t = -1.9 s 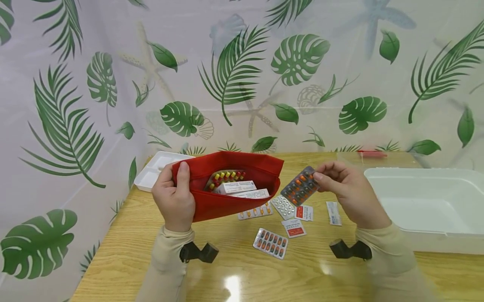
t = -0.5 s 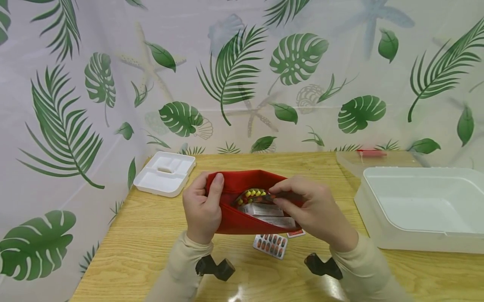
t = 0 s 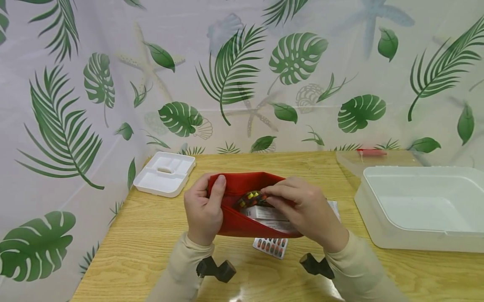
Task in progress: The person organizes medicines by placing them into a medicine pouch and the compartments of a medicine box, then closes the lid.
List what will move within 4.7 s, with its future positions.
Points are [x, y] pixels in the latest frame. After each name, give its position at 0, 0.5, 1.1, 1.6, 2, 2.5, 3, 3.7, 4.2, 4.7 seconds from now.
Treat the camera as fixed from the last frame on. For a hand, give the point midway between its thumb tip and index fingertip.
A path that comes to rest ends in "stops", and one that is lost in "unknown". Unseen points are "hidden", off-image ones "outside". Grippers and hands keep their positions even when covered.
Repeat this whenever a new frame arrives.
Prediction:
red zippered medicine pouch: [250, 205] [252, 207] [243, 195] [217, 183] [209, 181] [203, 180] [205, 179] [207, 182] [209, 184] hidden
blister pack of red and green capsules: [259, 200] [256, 202] [250, 193] [227, 177] [220, 175] [214, 174] [216, 171] [217, 175] [219, 176] hidden
left hand: [235, 176] [236, 177] [213, 167] [186, 159] [181, 159] [180, 157] [181, 155] [183, 158] [184, 161] unknown
right hand: [270, 194] [266, 199] [280, 188] [304, 171] [311, 177] [305, 188] [282, 210] [268, 232] stops

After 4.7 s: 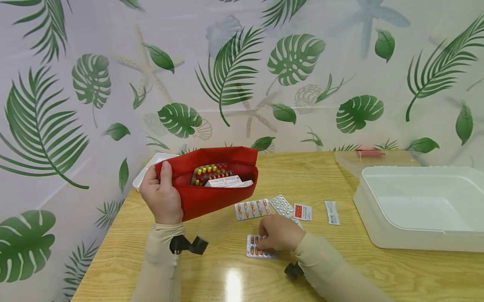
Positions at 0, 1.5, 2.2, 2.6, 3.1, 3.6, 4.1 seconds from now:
red zippered medicine pouch: hidden [208, 181] [208, 182] [208, 182] [208, 183] [209, 182] [218, 186]
blister pack of red and green capsules: hidden [218, 173] [218, 175] [218, 175] [218, 175] [219, 174] [226, 181]
blister pack of orange and gray capsules: [262, 247] [252, 251] [245, 254] [244, 256] [244, 237] [265, 205] [286, 173]
right hand: [265, 234] [265, 239] [259, 238] [259, 239] [260, 223] [280, 195] [303, 172]

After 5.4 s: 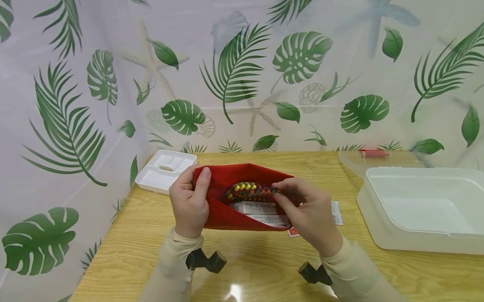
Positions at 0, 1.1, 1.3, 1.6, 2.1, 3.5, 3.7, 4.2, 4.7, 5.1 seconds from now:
red zippered medicine pouch: [244, 198] [243, 196] [243, 193] [247, 196] [247, 194] [239, 190] [240, 190] [256, 189] [262, 190] [281, 179]
blister pack of orange and gray capsules: [261, 192] [255, 184] [254, 181] [258, 183] [258, 181] [256, 181] [258, 183] [265, 180] [270, 184] [296, 163]
left hand: [221, 167] [218, 168] [216, 166] [222, 167] [219, 166] [204, 160] [204, 159] [214, 162] [218, 168] [239, 176]
right hand: [279, 189] [285, 189] [295, 186] [297, 187] [300, 182] [295, 173] [296, 173] [316, 168] [327, 165] [346, 159]

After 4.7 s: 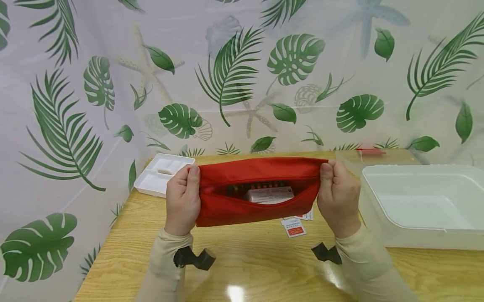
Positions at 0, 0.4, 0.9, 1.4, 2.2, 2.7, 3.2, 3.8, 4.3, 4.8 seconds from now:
red zippered medicine pouch: [259, 191] [277, 180] [270, 179] [263, 175] [281, 176] [290, 182] [289, 184] [283, 183] [276, 183] [268, 179]
blister pack of orange and gray capsules: [266, 185] [292, 164] [281, 164] [276, 162] hidden hidden hidden hidden hidden hidden
left hand: [214, 170] [235, 178] [225, 170] [222, 172] [257, 185] [263, 189] [264, 191] [257, 194] [244, 186] [231, 182]
right hand: [322, 164] [341, 159] [334, 160] [327, 157] [262, 193] [267, 194] [269, 195] [260, 202] [270, 197] [279, 192]

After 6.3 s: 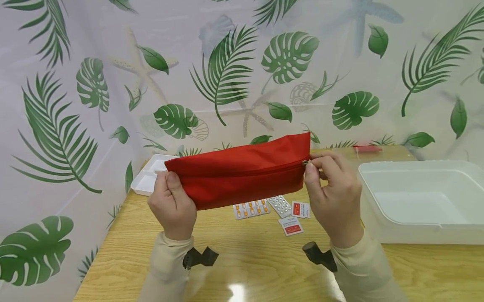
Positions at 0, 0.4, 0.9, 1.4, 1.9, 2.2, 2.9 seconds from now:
red zippered medicine pouch: [242, 174] [241, 174] [241, 178] [238, 186] [246, 181] [244, 180] [267, 176]
left hand: [192, 173] [187, 172] [185, 173] [184, 171] [195, 169] [194, 169] [219, 169]
right hand: [312, 167] [314, 160] [318, 164] [298, 164] [302, 159] [297, 156] [316, 152]

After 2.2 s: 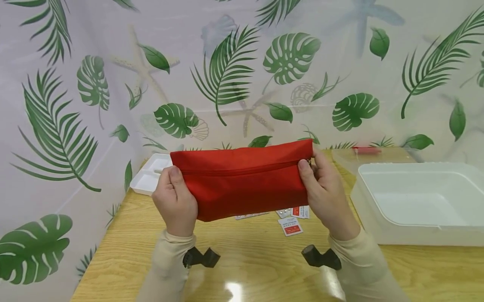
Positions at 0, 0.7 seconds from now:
red zippered medicine pouch: [245, 180] [268, 177]
left hand: [194, 168] [220, 169]
right hand: [297, 157] [316, 153]

